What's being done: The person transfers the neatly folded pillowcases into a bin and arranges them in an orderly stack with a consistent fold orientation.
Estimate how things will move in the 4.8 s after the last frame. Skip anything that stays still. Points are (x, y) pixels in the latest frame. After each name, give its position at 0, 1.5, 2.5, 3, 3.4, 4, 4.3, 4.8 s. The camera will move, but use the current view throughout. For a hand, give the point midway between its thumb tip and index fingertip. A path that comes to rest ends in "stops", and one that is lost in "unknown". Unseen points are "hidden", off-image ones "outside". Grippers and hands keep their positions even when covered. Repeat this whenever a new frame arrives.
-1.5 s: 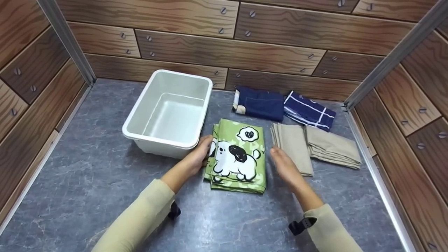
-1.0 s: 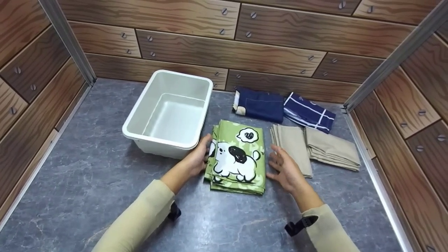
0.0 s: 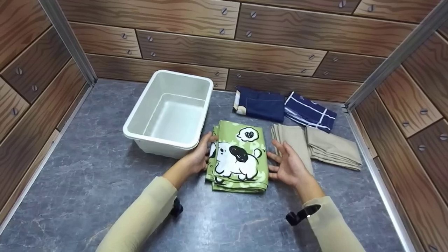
green cartoon dog pillowcase: (239, 156) (242, 150) (254, 143) (251, 139) (242, 133) (224, 127) (214, 124) (201, 120)
left hand: (221, 138) (230, 137) (240, 137) (236, 132) (228, 126) (209, 119) (200, 117) (188, 112)
right hand: (283, 144) (274, 137) (282, 141) (280, 137) (274, 133) (258, 127) (249, 125) (238, 120)

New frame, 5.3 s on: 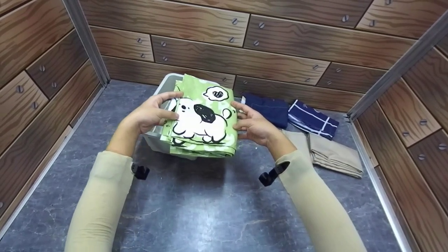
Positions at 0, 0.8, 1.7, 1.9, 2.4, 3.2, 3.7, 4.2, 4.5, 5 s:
green cartoon dog pillowcase: (202, 116) (192, 111) (184, 105) (183, 105) (182, 103) (182, 103) (180, 105) (180, 106) stops
left hand: (189, 110) (180, 106) (174, 100) (174, 99) (176, 97) (180, 95) (177, 99) (174, 100) stops
right hand: (238, 119) (229, 114) (219, 108) (216, 108) (214, 106) (213, 103) (213, 105) stops

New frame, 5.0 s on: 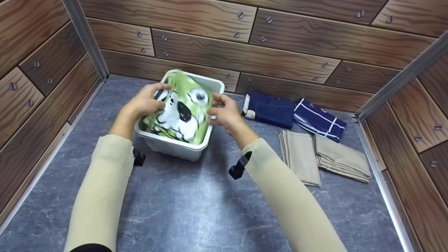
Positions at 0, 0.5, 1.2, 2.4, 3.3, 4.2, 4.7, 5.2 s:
green cartoon dog pillowcase: (179, 110) (181, 120) stops
left hand: (176, 102) (178, 101) (184, 121) (197, 113) (275, 175) (297, 186) (296, 192) (293, 193)
right hand: (217, 108) (220, 109) (235, 120) (300, 156) (303, 167) (308, 171) (304, 175) (301, 176)

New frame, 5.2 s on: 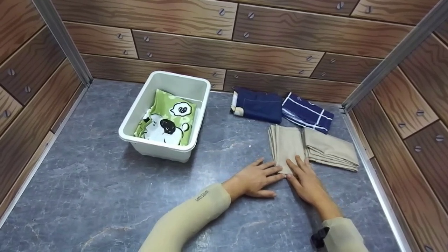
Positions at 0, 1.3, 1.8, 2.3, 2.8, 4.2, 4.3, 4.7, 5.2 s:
folded beige pillowcase: (288, 149) (277, 150) (273, 149) (269, 148) (267, 147) (261, 146) (261, 146) (258, 145) (254, 145)
right hand: (292, 169) (282, 171) unknown

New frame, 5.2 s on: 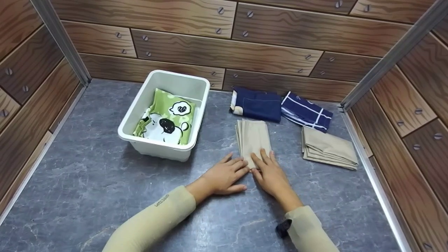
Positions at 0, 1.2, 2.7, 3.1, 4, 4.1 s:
right hand: (257, 163) (255, 163) (266, 165) (265, 164) (266, 157) (267, 157)

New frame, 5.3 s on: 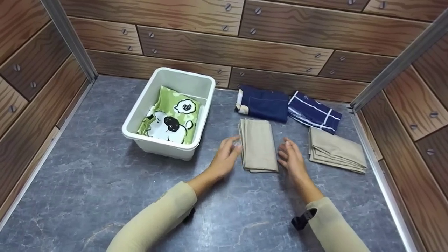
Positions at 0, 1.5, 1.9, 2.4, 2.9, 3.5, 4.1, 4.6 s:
left hand: (246, 144) (239, 135) (240, 134) (241, 132) (245, 130) stops

